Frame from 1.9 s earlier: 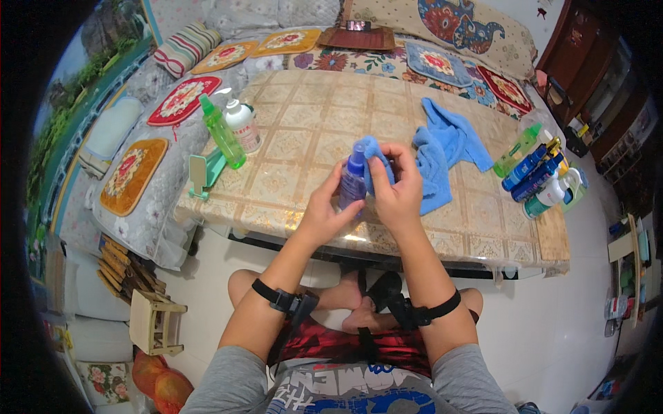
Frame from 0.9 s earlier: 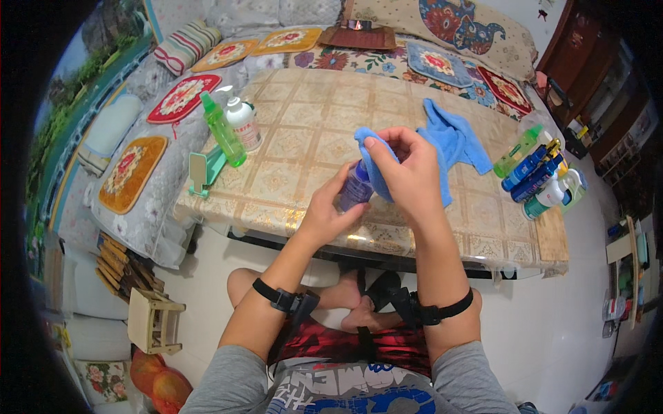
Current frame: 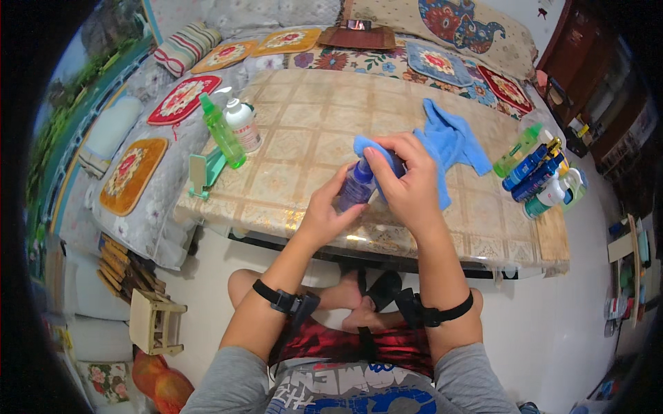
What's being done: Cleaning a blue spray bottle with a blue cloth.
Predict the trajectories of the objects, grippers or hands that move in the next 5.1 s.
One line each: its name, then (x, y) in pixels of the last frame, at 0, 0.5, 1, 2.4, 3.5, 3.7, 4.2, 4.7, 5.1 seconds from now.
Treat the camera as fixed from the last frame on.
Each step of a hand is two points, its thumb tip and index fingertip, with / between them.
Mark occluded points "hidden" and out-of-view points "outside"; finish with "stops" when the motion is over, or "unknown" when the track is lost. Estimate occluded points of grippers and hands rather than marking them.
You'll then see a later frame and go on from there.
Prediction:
right hand: (369, 150)/(374, 143) (367, 158)/(374, 146) (363, 164)/(368, 154) (365, 157)/(371, 137) (365, 170)/(370, 145) (369, 169)/(372, 151) (376, 150)/(371, 141) (354, 165)/(355, 151) (362, 168)/(365, 156)

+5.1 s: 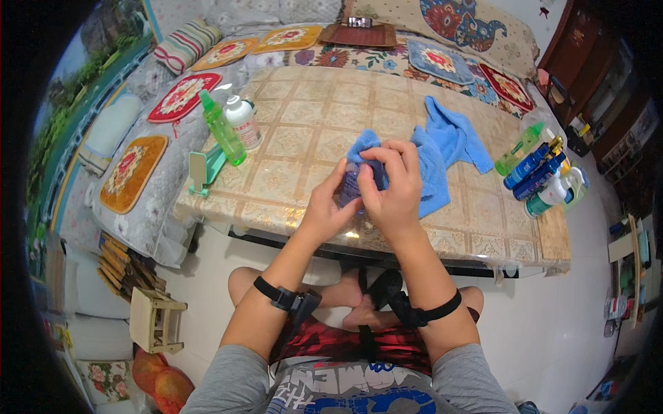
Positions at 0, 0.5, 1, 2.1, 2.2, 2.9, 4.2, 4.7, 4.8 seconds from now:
right hand: (364, 165)/(368, 153) (379, 150)/(380, 134) (369, 158)/(379, 143) (363, 148)/(371, 129) (367, 141)/(373, 125) (380, 146)/(371, 140) (358, 158)/(368, 148) (362, 163)/(373, 156) (364, 162)/(374, 157)

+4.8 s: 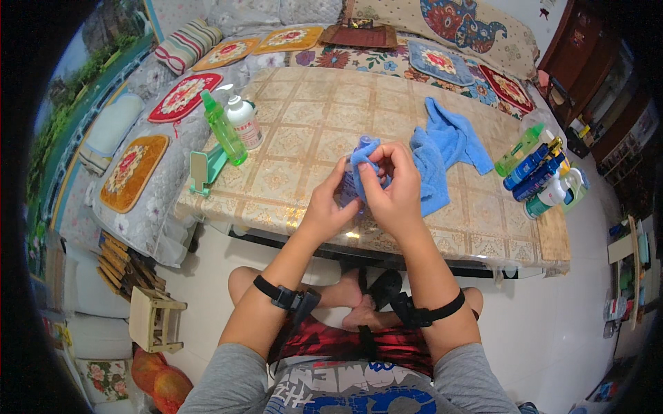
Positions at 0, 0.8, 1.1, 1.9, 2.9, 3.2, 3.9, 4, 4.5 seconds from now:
blue spray bottle: (350, 184) (354, 182) (354, 181) (359, 180) (344, 186) (337, 178) (342, 173) (345, 173) (377, 151)
blue cloth: (433, 159) (435, 156) (432, 157) (413, 151) (431, 161) (435, 165) (435, 160) (430, 161) (409, 167)
left hand: (360, 198)/(345, 153) (363, 199)/(347, 153) (363, 198)/(346, 151) (367, 198)/(351, 150) (365, 196)/(353, 169) (356, 193)/(344, 165) (358, 190)/(340, 157) (359, 190)/(341, 158) (380, 176)/(366, 141)
right hand: (364, 163)/(374, 157) (375, 142)/(379, 126) (374, 145)/(369, 129) (405, 154)/(400, 145) (347, 162)/(362, 158) (337, 165)/(352, 155) (353, 146)/(363, 136) (360, 138)/(364, 139) (392, 107)/(396, 118)

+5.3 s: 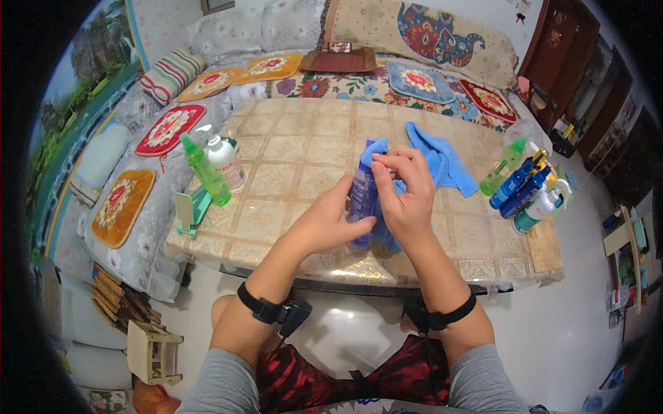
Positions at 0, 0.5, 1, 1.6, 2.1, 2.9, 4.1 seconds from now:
blue spray bottle: (364, 194) (359, 209) (354, 203) (352, 202) (355, 203) (353, 199) (352, 204)
blue cloth: (435, 168) (414, 155) (415, 162) (407, 162) (410, 177) (416, 172) (415, 178)
left hand: (372, 220)/(364, 186) (368, 232)/(356, 202) (364, 218)/(348, 195) (360, 218)/(360, 189) (360, 219)/(360, 185) (366, 216)/(353, 180) (360, 211)/(343, 190)
right hand: (371, 163)/(378, 153) (370, 177)/(382, 165) (368, 175)/(379, 165) (372, 174)/(376, 169) (376, 176)/(363, 171) (381, 171)/(374, 167) (360, 186)/(366, 175)

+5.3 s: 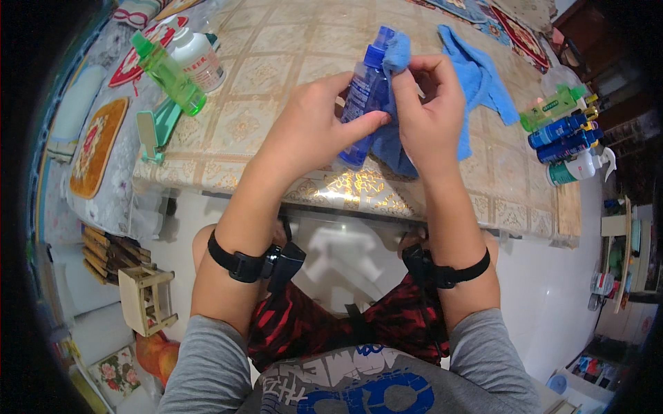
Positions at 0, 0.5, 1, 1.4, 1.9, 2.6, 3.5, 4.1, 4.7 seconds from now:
blue spray bottle: (365, 98) (385, 103) (371, 105) (360, 120) (359, 121) (362, 109) (364, 112) (368, 109) (360, 118)
blue cloth: (466, 88) (417, 113) (428, 92) (462, 77) (463, 74) (462, 83) (460, 76) (458, 81) (463, 77)
left hand: (378, 116)/(363, 86) (394, 130)/(378, 86) (383, 122)/(366, 86) (368, 126)/(360, 98) (377, 127)/(364, 104) (372, 128)/(354, 100) (372, 125)/(362, 95) (376, 131)/(364, 95) (375, 126)/(357, 103)
right hand: (395, 67)/(401, 63) (426, 60)/(423, 46) (398, 69)/(415, 56) (372, 95)/(385, 79) (374, 101)/(384, 90) (384, 86)/(394, 82) (387, 90)/(405, 73) (397, 86)/(402, 71) (378, 95)/(389, 79)

